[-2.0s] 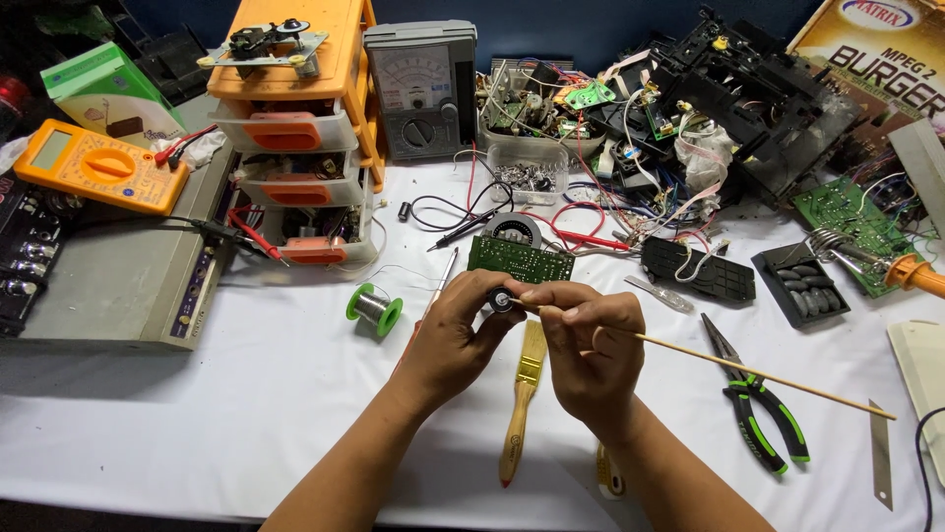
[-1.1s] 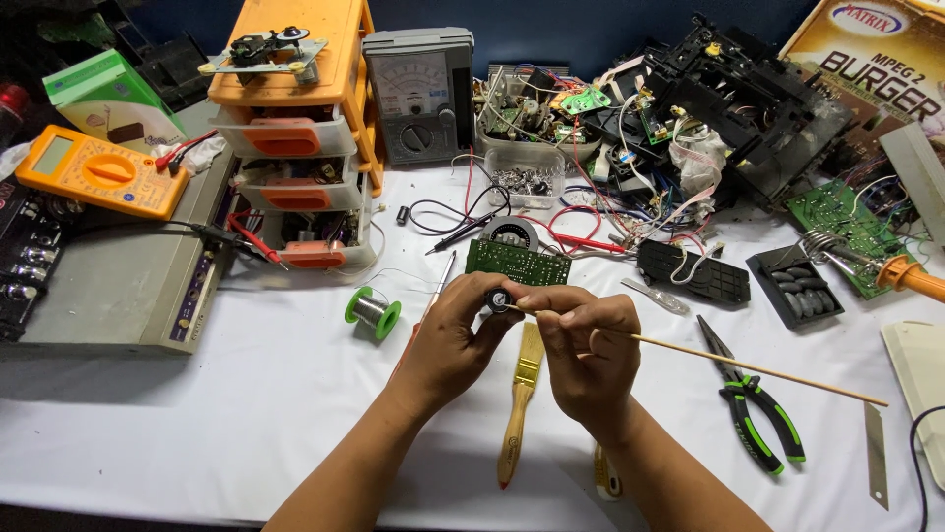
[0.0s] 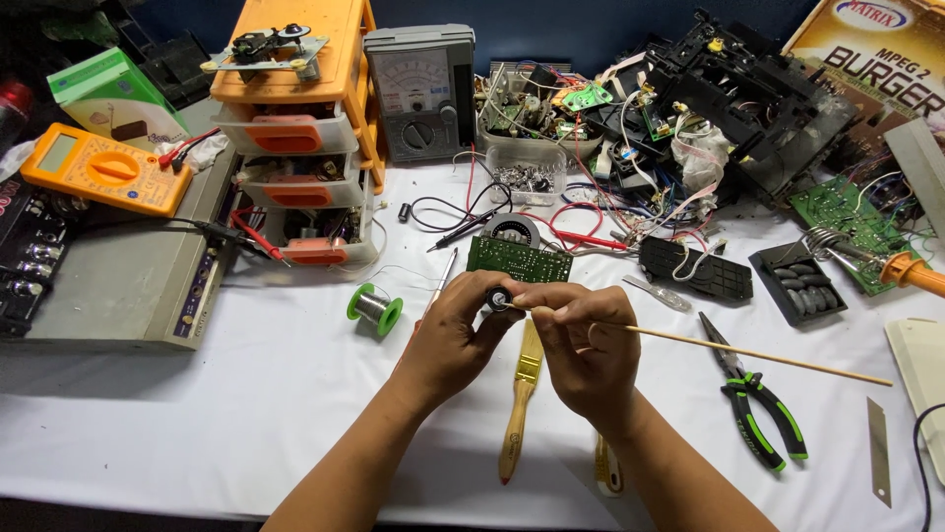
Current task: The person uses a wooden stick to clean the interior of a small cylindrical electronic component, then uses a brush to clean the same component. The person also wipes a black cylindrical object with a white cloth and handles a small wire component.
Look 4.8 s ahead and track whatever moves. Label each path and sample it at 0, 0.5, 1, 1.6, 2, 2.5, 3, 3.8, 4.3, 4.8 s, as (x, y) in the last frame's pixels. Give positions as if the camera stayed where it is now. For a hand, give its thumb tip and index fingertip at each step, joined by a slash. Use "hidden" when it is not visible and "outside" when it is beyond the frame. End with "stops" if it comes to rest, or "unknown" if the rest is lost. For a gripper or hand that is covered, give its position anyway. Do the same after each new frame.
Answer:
long thin wooden stick: (698, 343) (701, 331) (700, 342) (691, 389) (695, 392) (702, 390) (705, 390) (704, 391) (707, 386) (697, 416)

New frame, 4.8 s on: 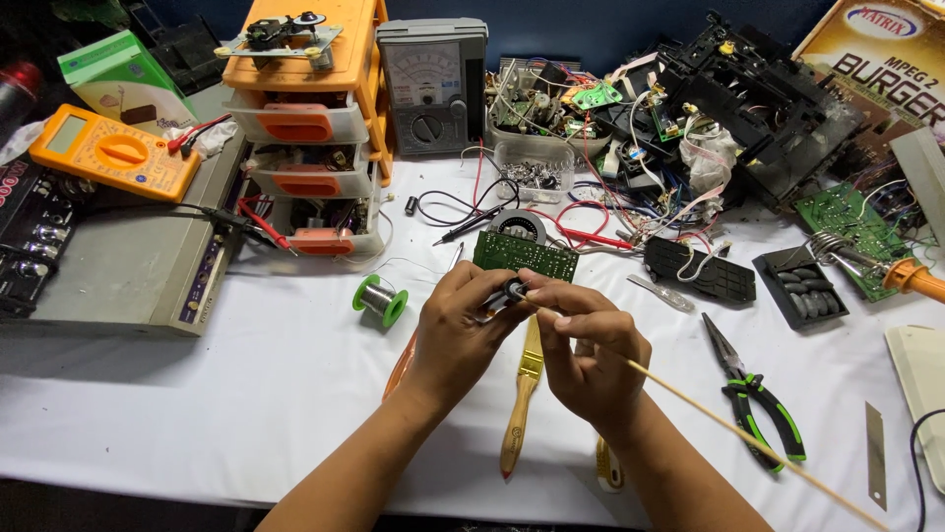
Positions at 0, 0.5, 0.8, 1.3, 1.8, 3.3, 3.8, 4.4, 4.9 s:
long thin wooden stick: (706, 412) (708, 407) (717, 406) (666, 419) (675, 424) (726, 417) (709, 421) (715, 407) (722, 387)

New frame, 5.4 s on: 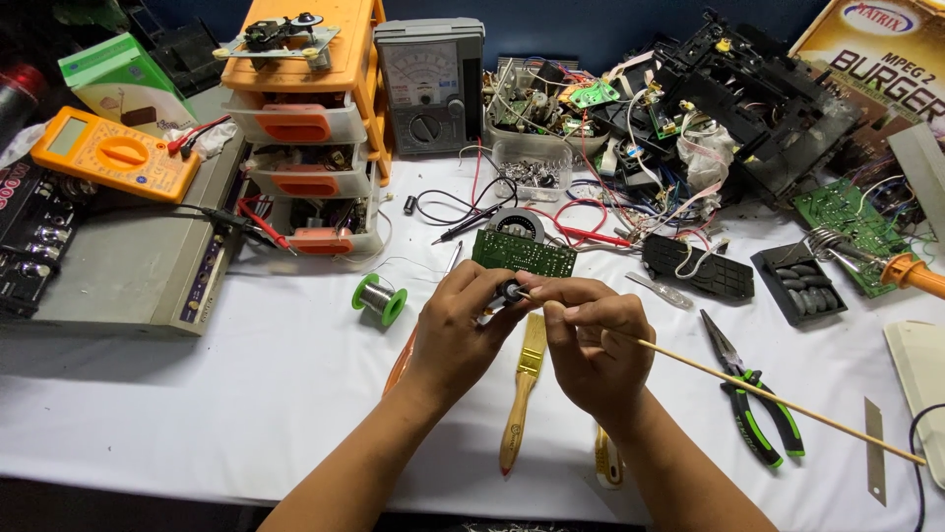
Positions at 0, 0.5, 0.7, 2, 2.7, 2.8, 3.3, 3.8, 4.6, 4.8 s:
black desoldering pump: (503, 293) (502, 293) (502, 292) (505, 288) (509, 294) (510, 294) (486, 249) (470, 116) (487, 95) (482, 86)
long thin wooden stick: (721, 375) (714, 381) (714, 373) (701, 379) (717, 357) (718, 355) (786, 342) (852, 313) (676, 95) (655, 112)
left hand: (532, 298)/(521, 282) (531, 298)/(520, 281) (528, 297)/(520, 279) (518, 300)/(526, 260) (517, 306)/(529, 279) (514, 307)/(529, 280) (513, 265)/(515, 239) (496, 127)/(506, 130) (503, 112)/(498, 116) (497, 99)/(491, 112)
right hand: (545, 309)/(564, 316) (544, 306)/(563, 314) (547, 307)/(565, 314) (539, 309)/(555, 313) (549, 306)/(570, 312) (546, 307)/(566, 311) (621, 274)/(647, 280) (704, 244)/(733, 251) (635, 183)/(628, 162) (751, 106)/(751, 68)

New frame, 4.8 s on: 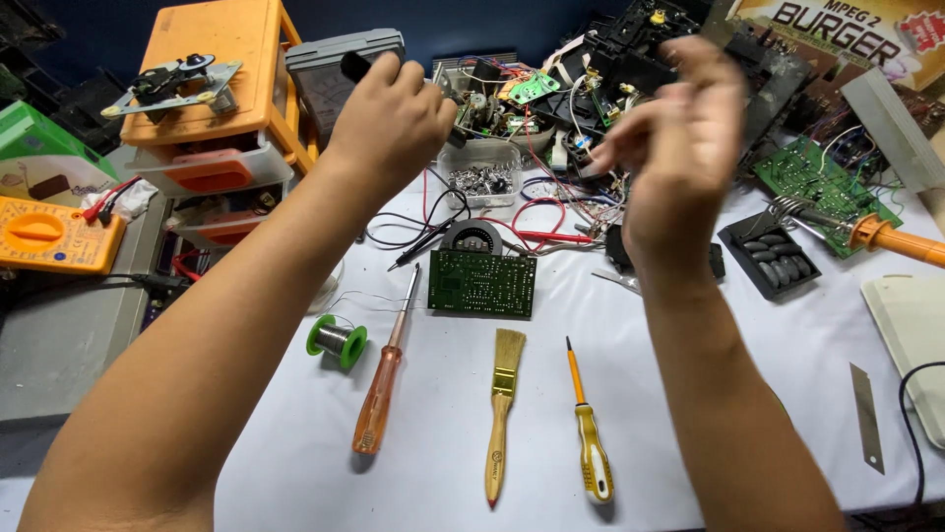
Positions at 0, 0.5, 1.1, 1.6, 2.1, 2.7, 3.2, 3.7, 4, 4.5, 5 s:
black desoldering pump: (402, 100) (406, 92) (414, 81) (404, 97) (432, 185) (430, 322) (429, 332) (428, 335) (438, 335) (431, 338) (403, 304)
long thin wooden stick: (582, 106) (543, 149) (506, 191) (534, 159) (647, 100) (732, 253) (677, 368) (645, 432) (632, 441) (608, 457) (625, 258)
left hand: (421, 111)/(417, 126) (418, 96)/(427, 108) (427, 96)/(439, 104) (411, 107)/(419, 122) (426, 214)/(437, 172) (461, 315)/(450, 315) (448, 333)/(436, 326) (446, 333)/(435, 326) (454, 339)/(445, 327) (443, 338)/(434, 328) (422, 301)/(414, 293)
right hand: (674, 91)/(668, 50) (594, 182)/(573, 151) (515, 218)/(499, 196) (546, 190)/(523, 167) (608, 218)/(592, 206) (548, 300)/(549, 280) (492, 361)/(489, 351) (476, 376)/(473, 369) (480, 378)/(480, 374) (480, 398)/(483, 390) (594, 284)/(582, 231)

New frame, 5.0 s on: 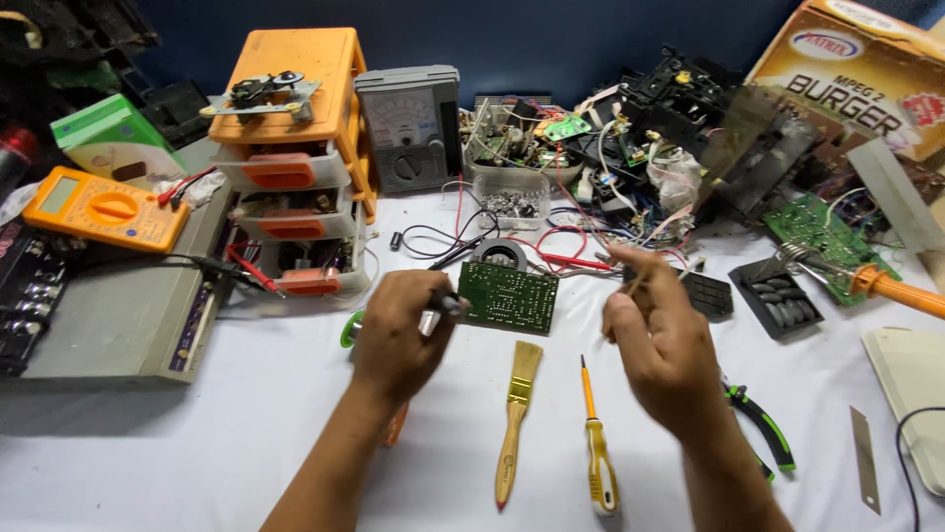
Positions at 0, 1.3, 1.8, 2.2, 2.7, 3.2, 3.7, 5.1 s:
black desoldering pump: (444, 303) (483, 116) (489, 145) (490, 153) (491, 162) (486, 169) (485, 171) (452, 175)
long thin wooden stick: (650, 278) (603, 348) stops
wooden-handled paintbrush: (515, 417) (527, 358) (612, 117) (604, 133) (597, 140) (596, 133) (587, 140) (588, 146)
left hand: (461, 302)/(455, 294) (494, 128)/(497, 103) (496, 157)/(495, 133) (494, 161)/(499, 141) (495, 173)/(495, 154) (505, 186)/(489, 155) (502, 179)/(488, 161) (480, 197)/(485, 176)
right hand: (622, 297)/(613, 251) (545, 361)/(533, 349) (561, 135)/(572, 112) (554, 154)/(549, 129) (550, 162)/(544, 137) (551, 158)/(549, 139) (551, 160)/(547, 143) (553, 142)/(553, 133)

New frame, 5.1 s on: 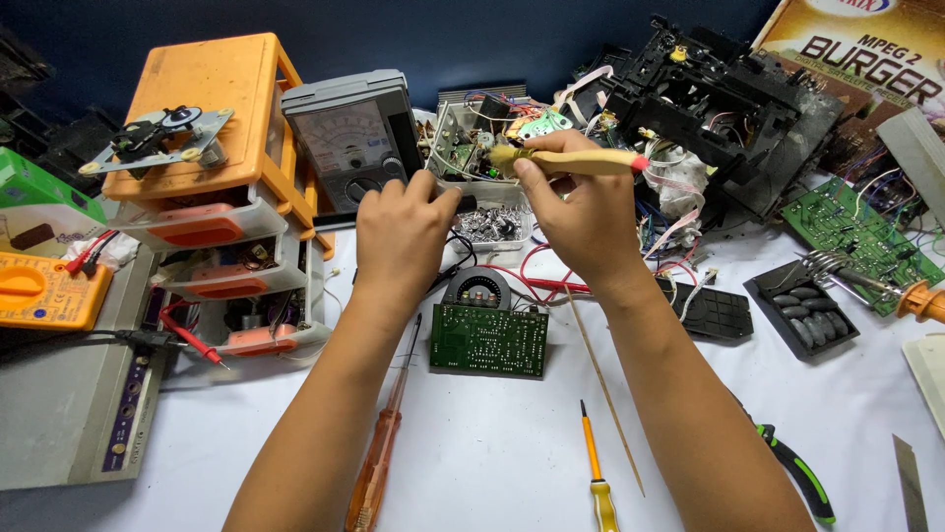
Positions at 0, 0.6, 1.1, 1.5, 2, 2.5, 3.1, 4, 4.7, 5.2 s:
black desoldering pump: (413, 199) (421, 180) (409, 161) (423, 161) (437, 150) (385, 146) (432, 164) (454, 128) (463, 91) (326, 211)
wooden-handled paintbrush: (569, 161) (582, 148) (558, 149) (575, 166) (575, 177) (541, 216) (498, 413) stops
left hand: (449, 221)/(452, 197) (456, 173)/(462, 182) (431, 170)/(422, 172) (435, 171)/(421, 180) (441, 157)/(436, 173) (400, 156)/(413, 169) (399, 203)/(413, 183) (445, 182)/(454, 152) (444, 182)/(438, 198) (340, 192)/(363, 185)
right hand: (525, 160)/(524, 150) (548, 138)/(532, 132) (570, 199)/(551, 174) (571, 198)/(561, 188) (575, 207)/(560, 187) (559, 269)/(542, 232) (528, 395)/(511, 361) (483, 55)/(472, 57) (537, 55)/(532, 67) (543, 168)/(522, 164)

